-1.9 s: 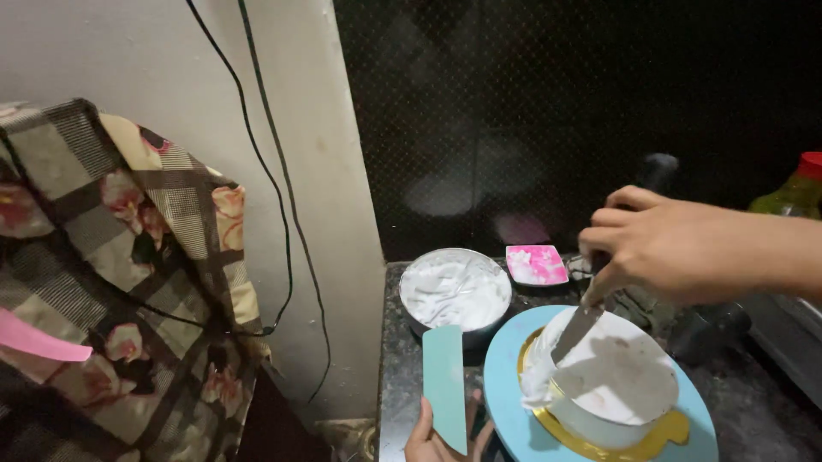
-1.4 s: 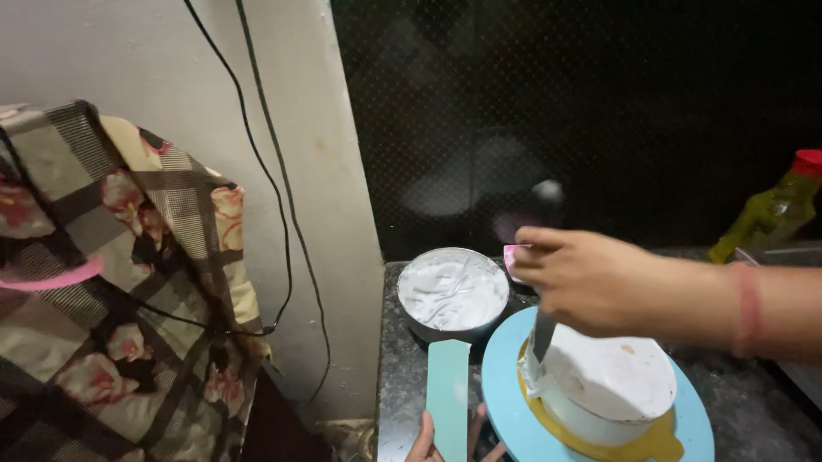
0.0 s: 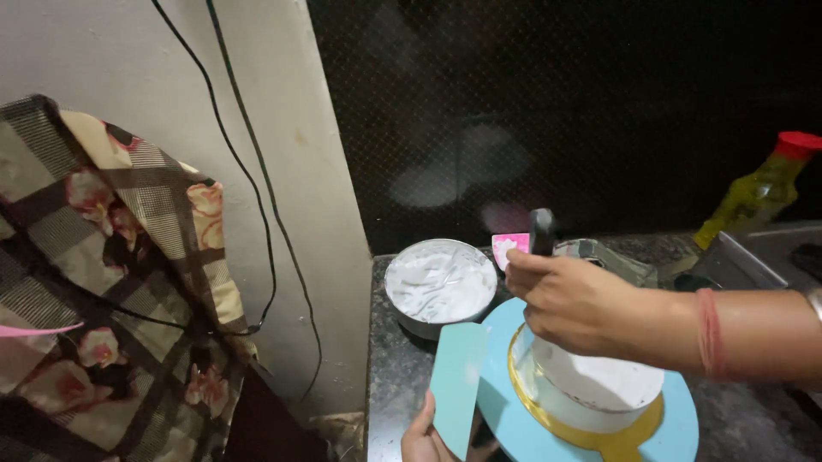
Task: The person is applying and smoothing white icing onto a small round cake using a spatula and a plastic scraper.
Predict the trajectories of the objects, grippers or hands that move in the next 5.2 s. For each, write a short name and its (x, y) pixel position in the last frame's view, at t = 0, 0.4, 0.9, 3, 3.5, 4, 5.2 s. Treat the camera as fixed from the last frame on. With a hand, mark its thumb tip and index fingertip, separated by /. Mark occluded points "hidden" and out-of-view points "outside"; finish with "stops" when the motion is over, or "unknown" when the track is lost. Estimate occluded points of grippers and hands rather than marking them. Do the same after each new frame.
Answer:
black-handled metal icing spatula: (538, 295) (540, 322) (548, 334) (562, 299) (519, 311) (527, 299) (552, 358)
teal plastic scraper: (457, 386) (456, 373) (431, 362) hidden hidden hidden (448, 371)
white iced cake on gold board: (592, 384) (595, 390) (591, 394) hidden hidden hidden (560, 370)
light blue cake turntable: (587, 393) (588, 402) (579, 399) hidden hidden hidden (560, 389)
left hand: (425, 384)/(452, 364) (427, 379)/(456, 359) (407, 379)/(430, 361) unknown
right hand: (549, 328)/(533, 294) (578, 354)/(549, 318) (587, 355)/(567, 325) (594, 317)/(570, 316) (543, 350)/(537, 325) (533, 329)/(545, 309) (611, 393)/(617, 366)

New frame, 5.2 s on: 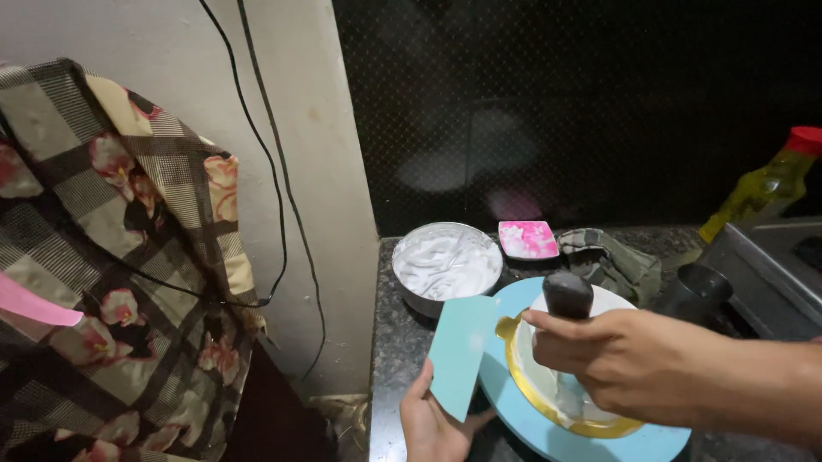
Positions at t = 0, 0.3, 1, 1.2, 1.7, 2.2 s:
black-handled metal icing spatula: (569, 344) (585, 353) (673, 336) (666, 323) (576, 317) (591, 313)
teal plastic scraper: (460, 354) (451, 346) (436, 354) (452, 342) (479, 301) (528, 311)
light blue cake turntable: (582, 372) (585, 371) (574, 357) stops
left hand: (429, 360)/(455, 340) (421, 359)/(444, 339) (446, 354)/(472, 339) (455, 342)/(477, 328) (451, 317)/(466, 314) (487, 319)/(510, 311)
right hand: (629, 380)/(636, 354) (633, 378)/(625, 342) (733, 372)/(694, 348) (722, 349)/(691, 345) (636, 369)/(597, 325) (650, 324)/(623, 323)

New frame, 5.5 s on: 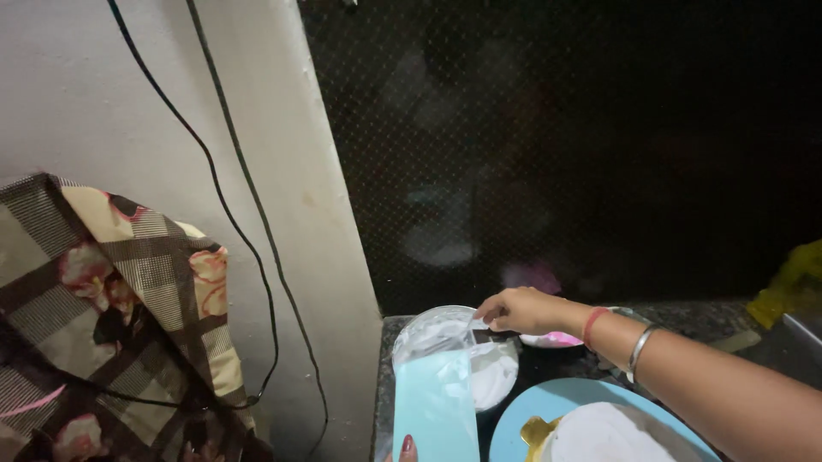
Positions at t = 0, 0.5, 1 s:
black-handled metal icing spatula: (456, 336) (482, 338) (482, 338)
right hand: (494, 326)/(478, 317) (525, 314)/(510, 303) (571, 346)/(541, 326)

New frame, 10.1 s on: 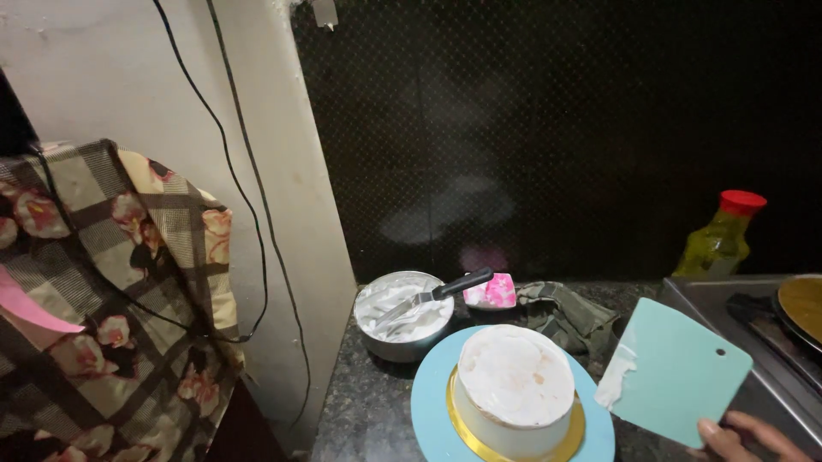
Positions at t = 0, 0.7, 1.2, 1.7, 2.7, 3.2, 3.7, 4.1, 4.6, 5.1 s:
black-handled metal icing spatula: (430, 296) (430, 296) (430, 296) (426, 300) (432, 294) (455, 290) (455, 305) (509, 290) (477, 278) (451, 277)
teal plastic scraper: (674, 373) (557, 311) (364, 280) (374, 331) (376, 363) (380, 357) (375, 349) (376, 348) (384, 348) (388, 332)
right hand: (706, 422)/(719, 423) (573, 278)/(563, 292) (395, 298)/(390, 275) (449, 293)/(438, 278) (450, 298)/(457, 307) (485, 290)/(489, 288) (491, 303)/(470, 279) (533, 288)/(516, 269) (497, 275)/(504, 275) (467, 270)/(482, 264)

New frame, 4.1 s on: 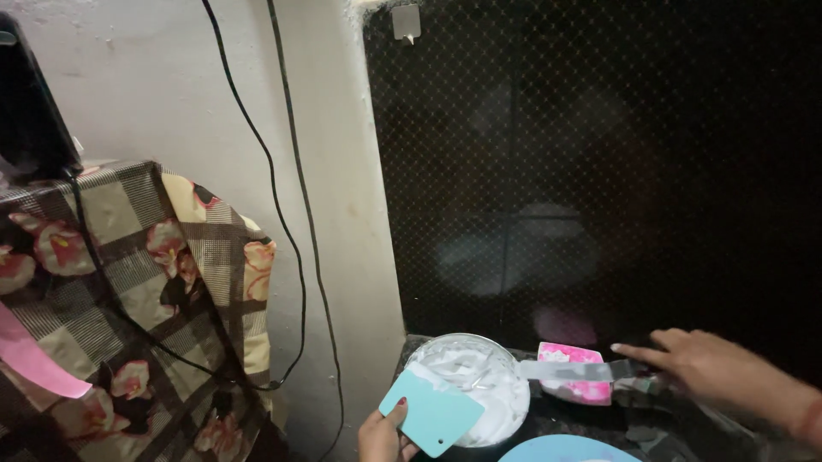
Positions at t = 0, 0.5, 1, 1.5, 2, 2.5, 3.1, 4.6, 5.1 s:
black-handled metal icing spatula: (610, 371) (567, 347) (538, 349) (545, 381) (559, 392) (626, 365) (615, 392) outside outside
teal plastic scraper: (432, 411) (441, 411) (452, 405) (438, 384) (427, 409) (427, 407) (428, 414) hidden hidden
left hand: (401, 405)/(407, 399) (406, 394)/(414, 394) (431, 359)/(447, 373) (399, 361)/(410, 369) (389, 382)/(400, 389) stops
right hand: (650, 380)/(623, 346) (599, 353)/(603, 349) (567, 351)/(582, 337) (585, 379)/(607, 412) (624, 394)/(577, 367) (682, 382)/(669, 369) (673, 396)/(667, 400) outside outside

